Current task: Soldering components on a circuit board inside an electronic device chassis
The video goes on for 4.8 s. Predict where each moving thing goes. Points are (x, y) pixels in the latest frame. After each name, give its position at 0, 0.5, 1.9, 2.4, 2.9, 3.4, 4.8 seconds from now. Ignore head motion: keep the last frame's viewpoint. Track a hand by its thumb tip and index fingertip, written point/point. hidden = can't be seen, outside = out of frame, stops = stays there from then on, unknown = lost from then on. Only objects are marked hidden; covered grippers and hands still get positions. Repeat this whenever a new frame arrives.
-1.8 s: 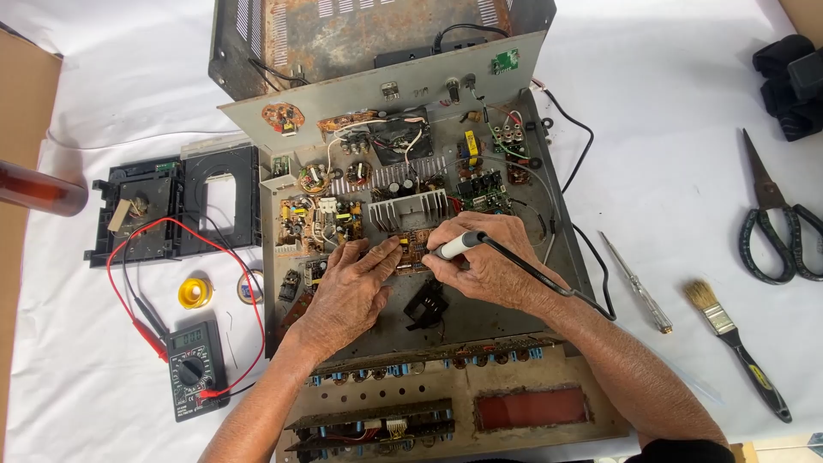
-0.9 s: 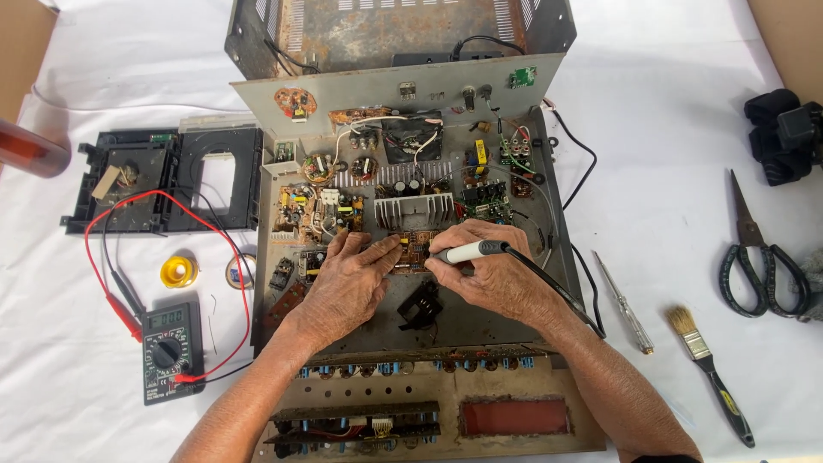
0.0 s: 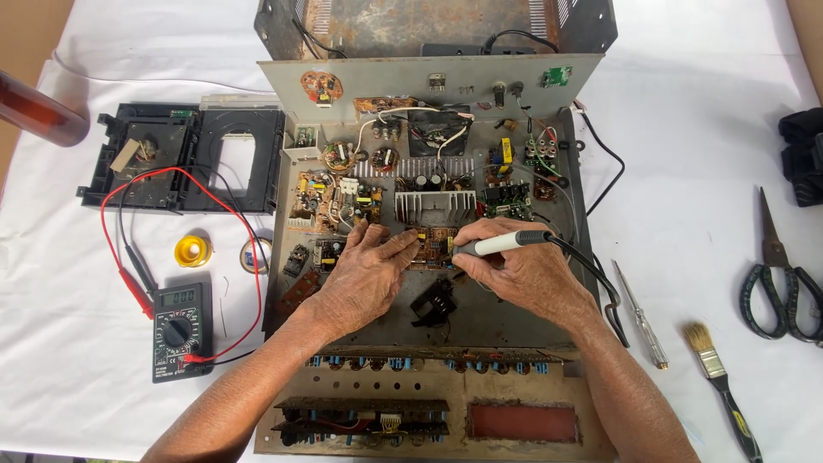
left hand: (397, 279)/(415, 247) (394, 276)/(415, 247) (407, 252)/(422, 243) (412, 255)/(422, 239) (409, 248)/(421, 240) stops
right hand: (442, 258)/(461, 258) (448, 257)/(465, 258) (457, 266)/(469, 259) (448, 258)/(461, 249) (453, 255)/(466, 242) (456, 257)/(467, 241) (455, 242)/(472, 247)

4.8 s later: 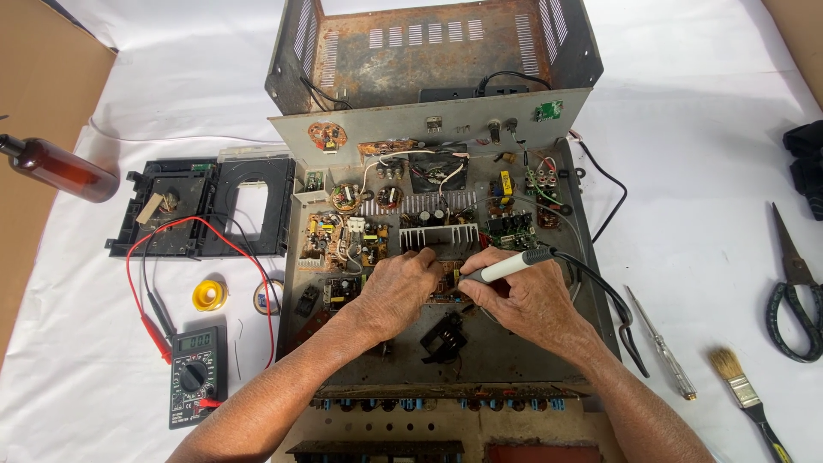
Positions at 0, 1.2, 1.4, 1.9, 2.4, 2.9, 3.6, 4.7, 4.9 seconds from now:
left hand: (412, 291)/(429, 273) (410, 291)/(428, 275) (411, 290)/(429, 274) (413, 312)/(426, 291) (421, 322)/(434, 296) (416, 324)/(433, 300) stops
right hand: (457, 280)/(475, 283) (443, 304)/(456, 290) (445, 297)/(459, 286) (448, 296)/(469, 276) (452, 307)/(469, 296) (446, 289)/(465, 282) (445, 289)/(464, 282) (449, 293)/(465, 277) (450, 294)/(466, 276)

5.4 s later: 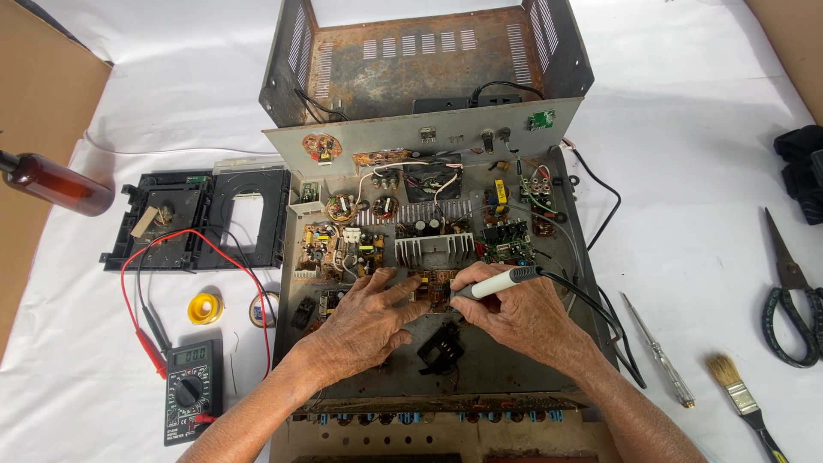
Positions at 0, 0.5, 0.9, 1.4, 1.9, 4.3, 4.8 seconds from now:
white and grey soldering iron: (487, 286) (487, 287) (484, 289) (497, 284) (486, 282) (491, 280) (526, 280)
right hand: (449, 308)/(459, 285) (448, 311)/(456, 285) (456, 304)/(451, 287) (459, 299)/(456, 280) (445, 300)/(449, 294) (460, 299)/(454, 269) (476, 289)/(474, 266)

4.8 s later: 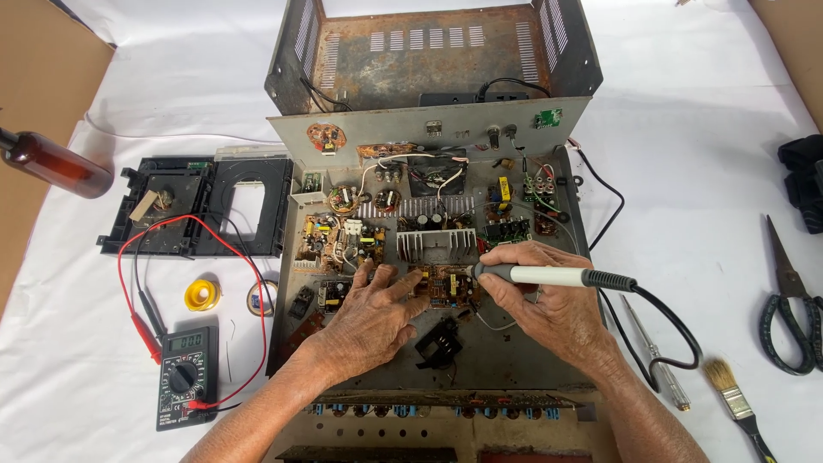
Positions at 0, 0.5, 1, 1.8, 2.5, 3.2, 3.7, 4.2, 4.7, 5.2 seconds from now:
white and grey soldering iron: (531, 274) (525, 269) (501, 271) (493, 270) (495, 271) (494, 270) (493, 274) (493, 275) (496, 272) (500, 270)
left hand: (410, 330)/(427, 303) (413, 325)/(421, 295) (420, 318)/(428, 280) stops
right hand: (481, 281)/(480, 258) (476, 267)/(488, 252) (467, 280)/(465, 258) (461, 279)/(459, 259) (463, 278)/(462, 257) (463, 279)/(460, 259) (463, 289)/(459, 261) (462, 284)/(459, 261) (463, 280)/(461, 259) (469, 278)/(466, 256)

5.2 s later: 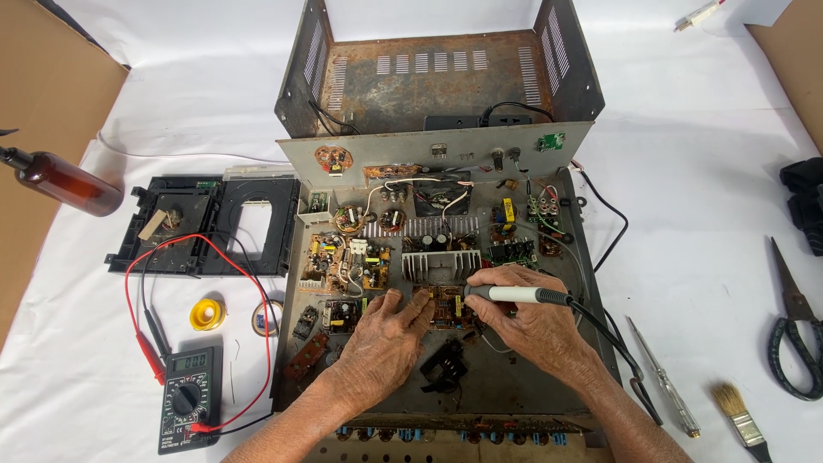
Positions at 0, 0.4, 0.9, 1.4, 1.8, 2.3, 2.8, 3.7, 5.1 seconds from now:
white and grey soldering iron: (504, 293) (500, 296) (602, 270) (637, 275) (637, 280) (661, 311) (610, 319) (585, 293) (580, 305)
left hand: (419, 343)/(431, 305) (418, 342)/(431, 305) (417, 347)/(431, 305) (416, 347)/(432, 305) (482, 459)/(485, 386) (474, 441)/(471, 404) (476, 440)/(476, 402) (463, 454)/(471, 408) (448, 434)/(451, 401)
right hand: (473, 301)/(470, 279) (469, 305)/(467, 282) (552, 274)/(548, 263) (592, 271)/(588, 290) (597, 280)/(587, 267) (597, 312)/(601, 295) (561, 316)/(567, 300) (544, 291)/(548, 277) (542, 298)/(549, 285)

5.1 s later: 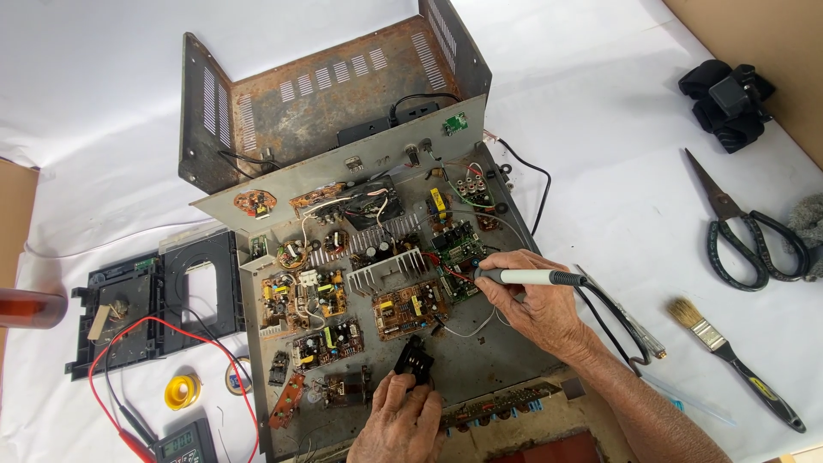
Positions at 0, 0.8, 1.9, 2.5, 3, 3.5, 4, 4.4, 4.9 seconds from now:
white and grey soldering iron: (516, 277) (551, 246) (540, 247) (550, 242) (566, 229) (544, 227) (545, 231) (549, 230) (542, 241)
left hand: (449, 429)/(443, 396) (448, 430)/(441, 396) (453, 440)/(443, 394) (446, 346)/(439, 309) (436, 239)/(432, 238) (440, 242)/(435, 237) (444, 242)/(447, 226) stops
right hand: (480, 281)/(484, 266) (512, 249)/(514, 235) (505, 252)/(507, 239) (510, 243)/(513, 232) (522, 229)/(522, 221) (503, 227)/(502, 218) (507, 232)/(506, 225) (507, 235)/(509, 227) (499, 246)/(506, 233)

